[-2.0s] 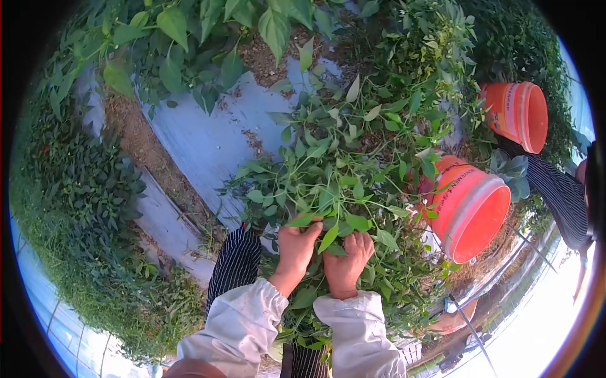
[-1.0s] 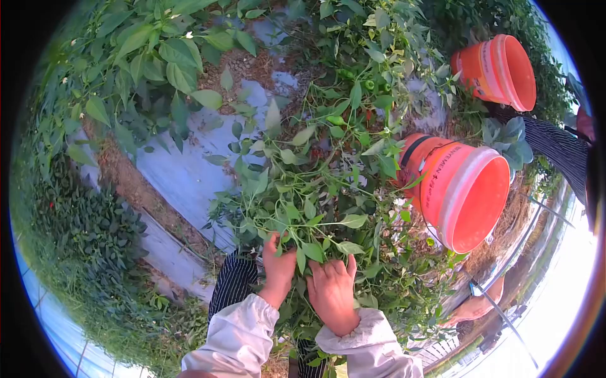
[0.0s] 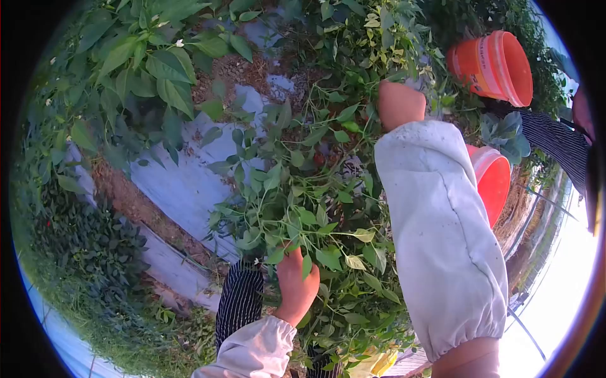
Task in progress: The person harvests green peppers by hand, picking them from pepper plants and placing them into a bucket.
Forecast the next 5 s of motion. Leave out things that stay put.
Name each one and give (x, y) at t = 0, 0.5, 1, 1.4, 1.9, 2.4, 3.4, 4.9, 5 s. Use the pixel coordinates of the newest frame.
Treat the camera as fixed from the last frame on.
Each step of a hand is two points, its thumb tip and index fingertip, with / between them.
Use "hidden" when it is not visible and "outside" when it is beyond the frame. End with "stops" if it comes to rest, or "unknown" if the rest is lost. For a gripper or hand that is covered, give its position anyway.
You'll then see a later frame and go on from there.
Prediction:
small green pepper: hidden hidden hidden hidden hidden (463, 195) (436, 337) hidden hidden
left hand: (312, 263)/(302, 244) (293, 239)/(275, 204) (313, 217)/(283, 172) (312, 222)/(291, 165) (330, 240)/(335, 221) (331, 243)/(331, 220) (336, 259)/(330, 248) (315, 276)/(327, 248) (318, 273)/(332, 247)
right hand: (384, 100)/(388, 94) (365, 123)/(375, 124) (357, 115)/(358, 111) (311, 194)/(305, 174) (422, 164)/(425, 144) (457, 191)/(453, 184) (444, 338)/(436, 337) (240, 133)/(258, 145) (232, 157)/(244, 167)

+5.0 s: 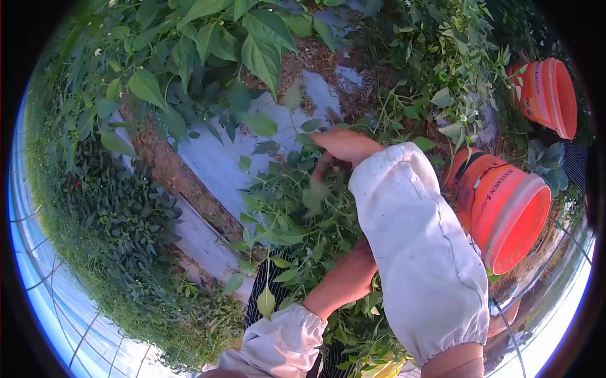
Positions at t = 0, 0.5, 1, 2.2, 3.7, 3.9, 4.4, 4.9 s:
long dark green pepper: hidden (414, 239) (390, 300) hidden hidden hidden hidden hidden
left hand: (371, 273)/(391, 249) (379, 266)/(377, 237) (391, 253)/(397, 245) (383, 259)/(379, 245) (392, 249)/(385, 244) stops
right hand: (306, 143)/(312, 154) (401, 272)/(387, 237) (385, 294)/(396, 276) (318, 174)/(319, 172) (437, 131)/(447, 138) (436, 128)/(437, 132) (455, 155)/(457, 134) (503, 170)/(505, 161)

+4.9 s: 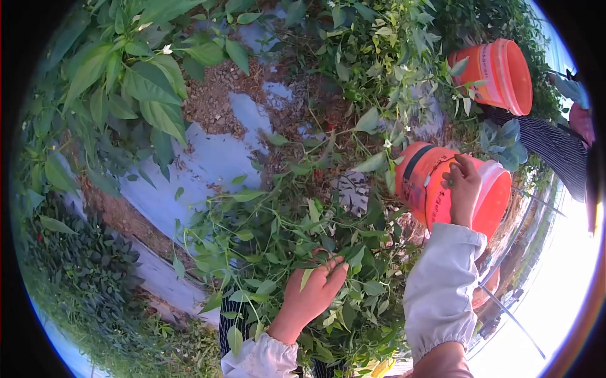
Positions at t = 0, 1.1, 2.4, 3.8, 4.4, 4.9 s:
orange plastic bucket: (445, 187) (445, 187) (491, 210) hidden outside (318, 66)
left hand: (343, 270)/(337, 264) (347, 270)/(344, 262) (310, 356)/(284, 324) (105, 306)/(102, 283) (79, 301)/(79, 283) (94, 20)/outside
right hand: (454, 166)/(455, 156) (506, 216)/(509, 211) (448, 214)/(447, 215) unknown

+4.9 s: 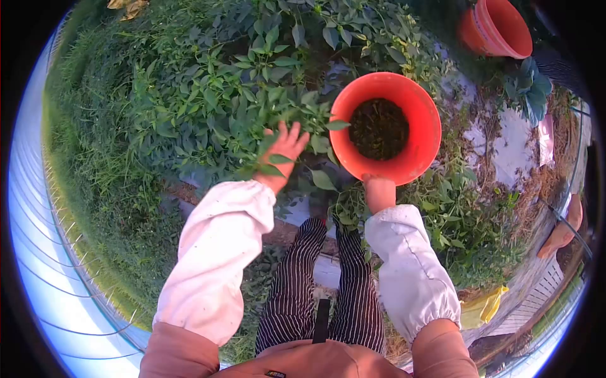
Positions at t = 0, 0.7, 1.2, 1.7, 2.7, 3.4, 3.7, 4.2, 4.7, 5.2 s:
orange plastic bucket: (385, 129) (365, 156) stops
small light green pepper: hidden hidden (251, 168) (280, 200) hidden hidden hidden hidden hidden hidden
left hand: (287, 152)/(307, 131) (215, 176)/(217, 166) (215, 183)/(216, 171) (214, 178)/(216, 165) (164, 196)/(158, 185) (229, 239)/(231, 235) (243, 228)/(245, 224) (263, 218)/(274, 221) (264, 202)/(269, 201) (266, 210)/(271, 210)
right hand: (368, 183)/(367, 181) (293, 180)/(294, 175) (240, 169)/(245, 170) (272, 203)/(277, 196) (262, 256)/(261, 254) (280, 246)/(281, 243) (297, 262)/(301, 261) (265, 259)/(266, 258) (301, 231)/(303, 227) (278, 227)/(279, 212)

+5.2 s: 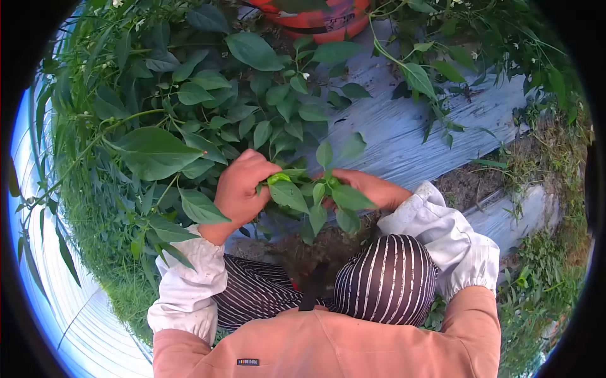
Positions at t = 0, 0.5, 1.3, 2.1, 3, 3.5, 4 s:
left hand: (271, 185)/(276, 174) (223, 139)/(221, 123) (236, 117)/(237, 105) (258, 169)/(257, 156) (254, 178)/(254, 165) (256, 176)/(259, 159) (245, 166)/(236, 152)
right hand: (335, 211)/(315, 180) (355, 160)/(348, 146) (283, 179)/(277, 153) (266, 157)/(278, 164) (243, 205)/(250, 185) (260, 192)/(265, 164) (392, 78)/(333, 60)

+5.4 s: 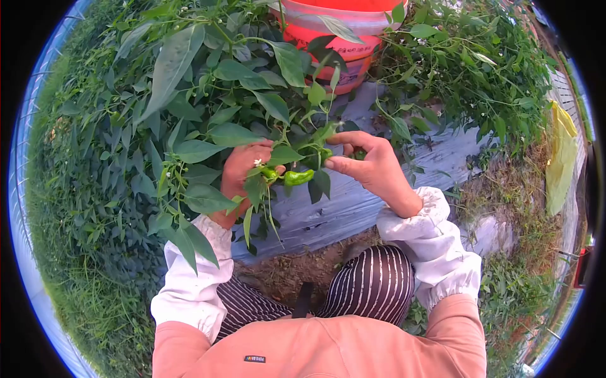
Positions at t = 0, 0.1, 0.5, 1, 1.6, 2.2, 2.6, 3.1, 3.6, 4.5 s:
handful of green peppers: (359, 154) (350, 161) (423, 67) hidden hidden hidden hidden hidden hidden hidden
leafy pepper sprig: hidden hidden (304, 122) (304, 122) (348, 140) (382, 151) hidden hidden hidden hidden
pointed dark green pepper: hidden hidden hidden (289, 159) (289, 159) (289, 159) (287, 151) (343, 223) hidden hidden
wrinkled light green pepper: (298, 177) (298, 177) (298, 177) (298, 177) (298, 177) (298, 177) (298, 177) (298, 177) (283, 197) hidden
left hand: (283, 171)/(281, 159) (279, 172)/(277, 161) (259, 161)/(260, 150) (247, 156)/(253, 149) (266, 163)/(261, 138) (245, 149)/(250, 136) (256, 154)/(260, 138) (262, 159)/(263, 149) (271, 169)/(271, 157) (259, 162)/(251, 149)
right hand: (331, 166)/(332, 143) (328, 171)/(327, 158) (434, 26)/(411, 21) (320, 120)/(315, 103) (355, 172)/(356, 178) (377, 167)/(380, 166) (286, 161)/(299, 137) (327, 216)/(312, 228) (287, 209)/(299, 206) (265, 168)/(286, 160)

